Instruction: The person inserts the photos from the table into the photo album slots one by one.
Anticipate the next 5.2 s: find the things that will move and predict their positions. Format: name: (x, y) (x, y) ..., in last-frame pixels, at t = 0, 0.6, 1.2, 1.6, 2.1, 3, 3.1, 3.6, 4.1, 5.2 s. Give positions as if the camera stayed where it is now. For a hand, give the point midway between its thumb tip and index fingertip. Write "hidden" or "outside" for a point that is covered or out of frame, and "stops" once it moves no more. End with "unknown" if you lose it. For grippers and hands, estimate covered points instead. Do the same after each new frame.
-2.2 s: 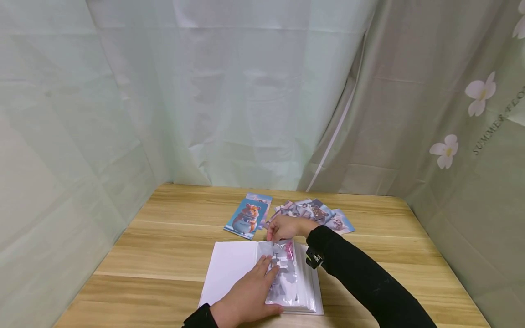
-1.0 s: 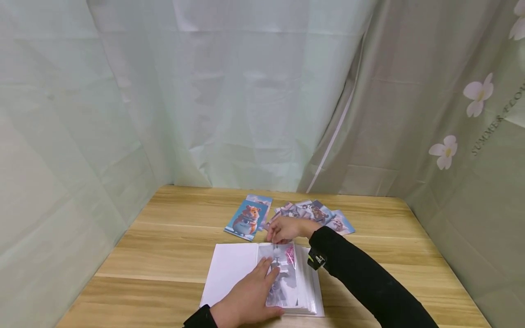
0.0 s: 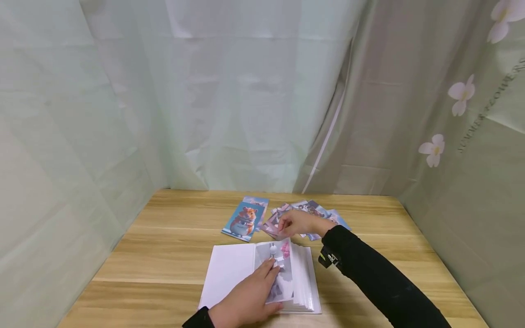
gray photo with bright pink corner: (276, 272) (267, 256) hidden hidden hidden hidden hidden hidden hidden hidden
left hand: (273, 288) (260, 273) (217, 267) (209, 285) (215, 296) stops
right hand: (273, 234) (292, 225) (305, 218) (310, 213) (317, 206) (330, 210) (329, 211) (331, 218) (330, 227) (344, 222)

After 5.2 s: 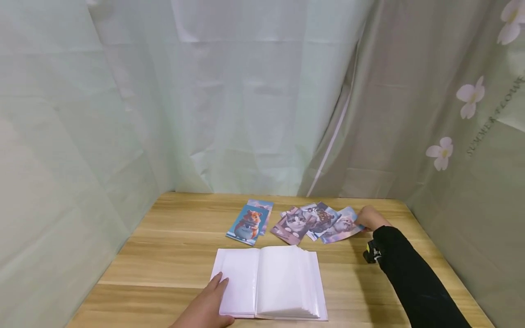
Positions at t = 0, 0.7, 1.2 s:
pastel sky kitten photo: (343, 226) (360, 214) hidden
right hand: (350, 225) (365, 204) unknown

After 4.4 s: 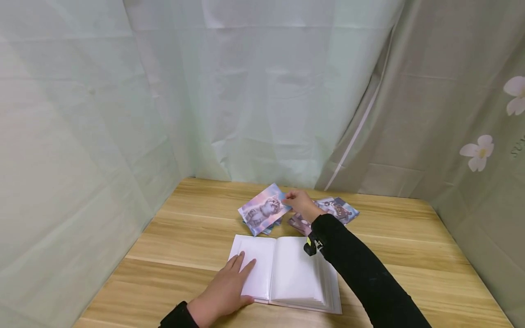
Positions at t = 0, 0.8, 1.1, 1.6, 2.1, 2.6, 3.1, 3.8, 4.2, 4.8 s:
pastel sky kitten photo: (264, 210) (264, 211) (265, 209) (265, 216) (267, 221) (265, 222) (262, 226) (261, 232) (260, 236) (259, 242)
right hand: (274, 201) (273, 202) (275, 201) (274, 206) (276, 209) (270, 203) (263, 205) (259, 211) (262, 214) (257, 219)

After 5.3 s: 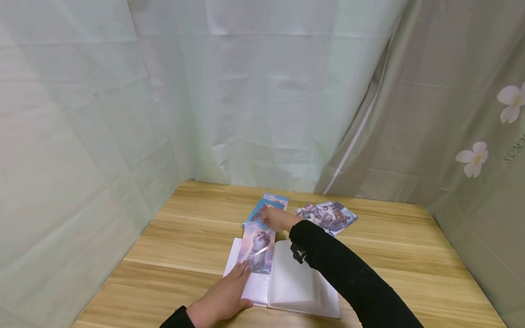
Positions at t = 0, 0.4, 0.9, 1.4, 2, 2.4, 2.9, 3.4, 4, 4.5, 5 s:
pastel sky kitten photo: (258, 248) (257, 252) (256, 257) (256, 257) (256, 258) (256, 259) (256, 259) (255, 263) (254, 269) stops
right hand: (259, 223) (255, 228) (254, 233) (254, 234) (251, 232) (250, 233) (248, 233) (247, 235) (246, 238) (246, 241) unknown

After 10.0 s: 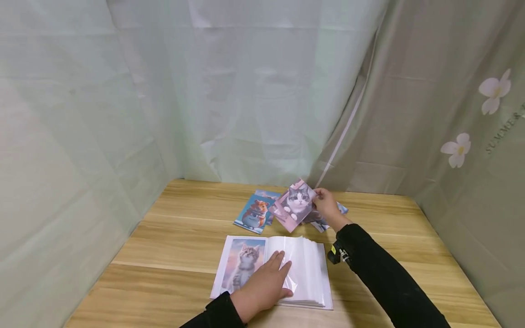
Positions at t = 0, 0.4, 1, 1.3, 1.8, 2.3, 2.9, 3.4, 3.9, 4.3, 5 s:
mauve gray-and-white cat photo: (294, 205) (287, 210) (290, 218) (291, 219) (289, 216) (287, 218) (287, 223) (287, 228) (287, 234) (287, 239) (287, 246)
right hand: (304, 196) (298, 201) (297, 204) (295, 202) (292, 197) (287, 198) (285, 204) (284, 207) (283, 213) (282, 220) (284, 226)

